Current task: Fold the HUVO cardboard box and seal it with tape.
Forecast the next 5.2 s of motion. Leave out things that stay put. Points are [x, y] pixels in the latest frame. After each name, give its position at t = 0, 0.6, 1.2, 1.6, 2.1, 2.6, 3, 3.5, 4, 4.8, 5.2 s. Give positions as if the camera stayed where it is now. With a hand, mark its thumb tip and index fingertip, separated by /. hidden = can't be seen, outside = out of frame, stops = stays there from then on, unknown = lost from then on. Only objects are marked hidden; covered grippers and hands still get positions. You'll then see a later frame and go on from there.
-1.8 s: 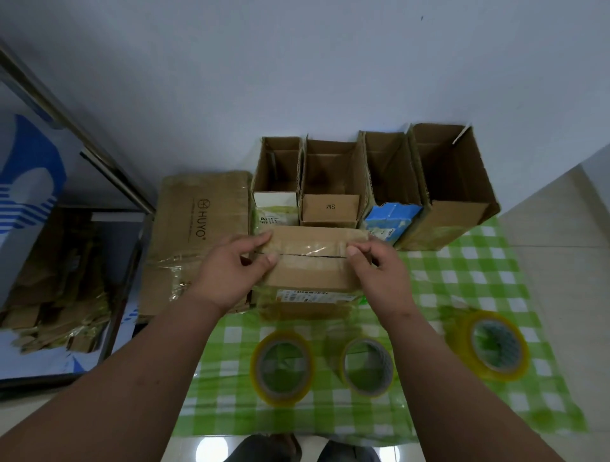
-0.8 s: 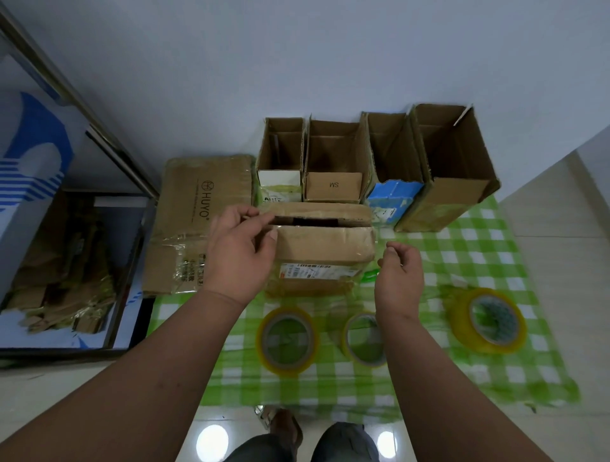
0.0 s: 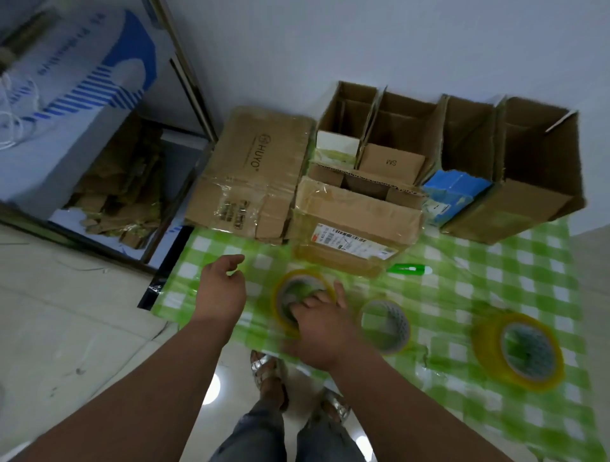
yellow tape roll: [301, 299] [307, 285] [342, 306] [353, 319] [384, 269] [442, 190] [397, 186] [373, 192] [375, 193] [377, 193] [379, 183]
left hand: [233, 271]/[242, 254] [261, 272]/[282, 252] [336, 308]/[332, 287] [333, 288]/[337, 302] [337, 221]/[341, 241] [336, 129]/[340, 139] [311, 155]/[313, 156] [299, 174]/[299, 177] [279, 171]/[281, 173] [303, 194]/[301, 195] [310, 186]/[315, 190]
right hand: [282, 335]/[291, 307] [314, 304]/[308, 298] [334, 306]/[336, 306] [344, 313]/[357, 323] [403, 264]/[424, 285] [483, 149]/[476, 183] [409, 141]/[417, 169] [398, 166]/[399, 159] [393, 152]/[403, 175] [408, 158]/[407, 145] [399, 159]/[385, 170]

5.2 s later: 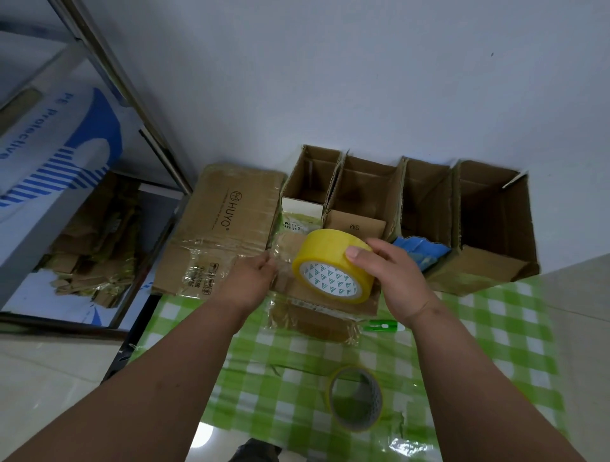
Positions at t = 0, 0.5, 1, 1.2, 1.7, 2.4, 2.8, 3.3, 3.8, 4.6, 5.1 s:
small brown cardboard box with shipping label: [313, 297] [328, 297] [325, 285] [327, 283] [330, 282] [338, 286] [331, 281] [329, 285] [310, 275] [326, 290] [287, 253]
yellow tape roll: [334, 267] [328, 265] [361, 266] [385, 271] [429, 288] [426, 308] [418, 316] [415, 317] [404, 307] [401, 335] [329, 350]
left hand: [274, 258]/[281, 258] [309, 299]/[286, 231] [306, 291]/[277, 229] [307, 291]/[280, 228] [307, 291]/[284, 228] [335, 306]/[320, 241] [369, 333]/[382, 282] [320, 302]/[328, 258] [349, 321]/[383, 230] [327, 329]/[360, 249] [278, 301]/[319, 253]
right hand: [347, 251]/[339, 254] [343, 247]/[339, 266] [363, 252]/[369, 261] [379, 250]/[384, 255] [413, 263]/[415, 261] [407, 279]/[414, 279] [403, 288]/[410, 289] [413, 300]/[412, 299] [415, 302]/[399, 284] [395, 311]/[403, 326] [335, 351]/[333, 345]

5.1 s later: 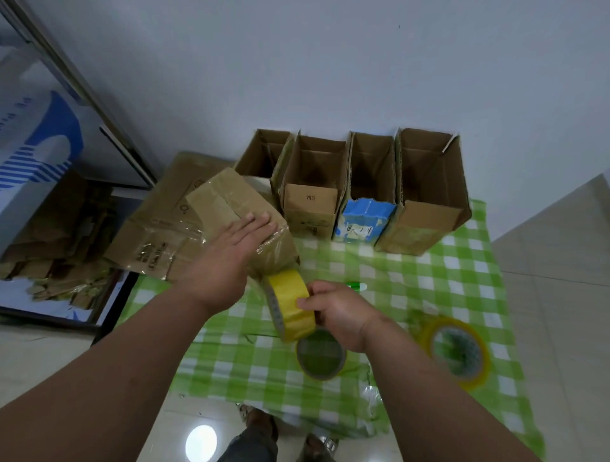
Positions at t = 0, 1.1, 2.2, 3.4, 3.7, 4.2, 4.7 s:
small brown cardboard box with shipping label: [242, 221] [254, 235] stops
yellow tape roll: [289, 305] [279, 326] [281, 329] [283, 335] [281, 330] [286, 335] [285, 334]
green utility knife: [355, 287] [333, 290] [301, 304] [285, 296] [299, 291] [299, 288] [303, 282]
left hand: [240, 267]/[271, 217] [250, 283]/[270, 293] [273, 304]/[268, 297] [273, 300]/[273, 301] [268, 299]/[268, 302] [288, 293]/[270, 299] [289, 293]/[269, 297]
right hand: [293, 305]/[292, 300] [339, 296]/[334, 280] [292, 308]/[299, 304] [280, 300]/[287, 295] [292, 294]/[298, 289] [291, 286]/[288, 272] [295, 283]/[292, 270]

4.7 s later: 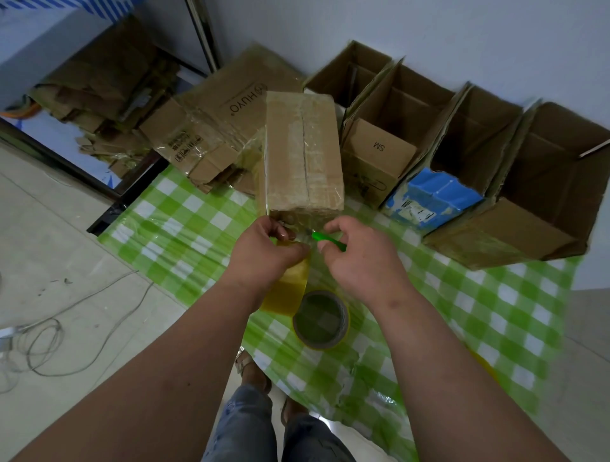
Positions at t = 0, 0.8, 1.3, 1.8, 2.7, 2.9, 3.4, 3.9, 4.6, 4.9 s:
yellow tape roll: [286, 286] [283, 280] [279, 269] [253, 273] [264, 266] [265, 265] [263, 268] [264, 265] [281, 273] [310, 283]
green utility knife: [329, 240] [350, 279] [359, 285] stops
left hand: [308, 245]/[285, 240] [291, 240]/[277, 240] [260, 227]/[261, 235] [241, 226]/[244, 233] [259, 220]/[261, 226] [259, 220]/[261, 226] [257, 220]/[259, 226] [251, 225]/[252, 228] [238, 216]/[238, 223] [226, 211]/[220, 209]
right hand: [319, 237]/[323, 222] [347, 275]/[351, 259] [273, 274]/[271, 272] [317, 225]/[337, 198] [310, 221]/[318, 165] [312, 216]/[317, 169] [306, 221]/[313, 167] [255, 286]/[256, 279] [262, 273]/[289, 273] [291, 249]/[335, 278]

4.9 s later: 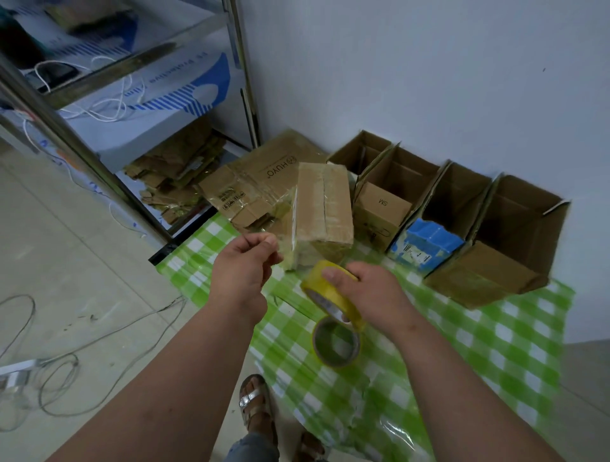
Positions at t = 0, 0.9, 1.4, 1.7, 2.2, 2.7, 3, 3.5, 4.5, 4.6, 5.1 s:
yellow tape roll: [332, 293] [399, 257] [391, 242] [390, 243] [379, 249] [376, 251] [373, 256] [372, 260] hidden hidden [344, 263]
left hand: [273, 240]/[270, 237] [268, 236]/[265, 233] [272, 240]/[266, 238] [273, 245]/[266, 242] [287, 254]/[286, 263] [281, 250]/[297, 240] [312, 229]/[299, 245] [306, 238]/[305, 253] [315, 270]/[301, 255] [313, 267]/[300, 255] [287, 250]/[288, 233]
right hand: [319, 266]/[350, 292] [384, 227]/[394, 243] [370, 214]/[382, 224] [367, 217]/[378, 230] [361, 225]/[373, 238] [363, 226]/[360, 234] [364, 229]/[365, 241] [351, 232]/[362, 243] [331, 268]/[352, 248] [330, 267]/[350, 248] [321, 268]/[336, 252]

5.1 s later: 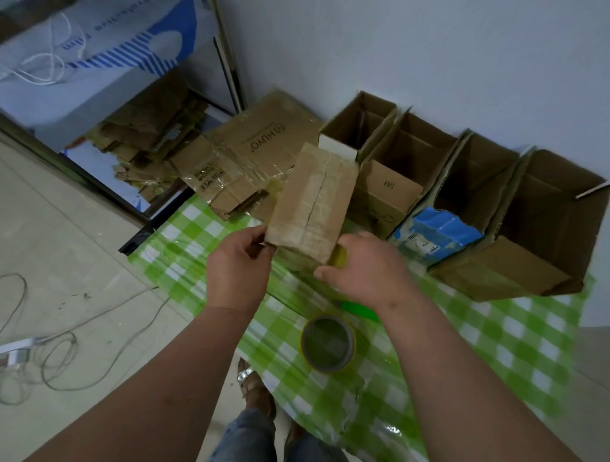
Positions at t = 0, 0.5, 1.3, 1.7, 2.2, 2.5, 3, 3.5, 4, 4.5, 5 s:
small brown cardboard box with shipping label: [312, 205] [300, 224] [300, 229] [298, 229] [291, 228] [290, 221] [286, 217] [285, 226] stops
yellow tape roll: [337, 259] [279, 310] [263, 305] [261, 308] [261, 313] [271, 305] [261, 321] [263, 317] [262, 324] stops
green utility knife: [358, 311] [358, 311] [358, 311] [358, 311] [358, 311] [356, 310] [352, 308] [348, 307] [357, 303] [278, 297] [261, 286]
left hand: [270, 245]/[271, 224] [256, 245]/[247, 222] [261, 272]/[258, 278] [257, 268]/[255, 269] [256, 265]/[257, 277] [256, 267]/[264, 269] [259, 284]/[261, 280] [259, 271]/[257, 263] [254, 283]/[257, 282] [246, 281]/[246, 289] [253, 288]/[255, 288]
right hand: [310, 267]/[328, 245] [270, 278]/[280, 275] [263, 298]/[274, 274] [279, 272]/[264, 236] [280, 263]/[272, 231] [276, 250]/[270, 219] [271, 248]/[268, 217] [365, 299]/[360, 282] [372, 306]/[372, 301] [276, 301]/[278, 291] [261, 284]/[266, 284]

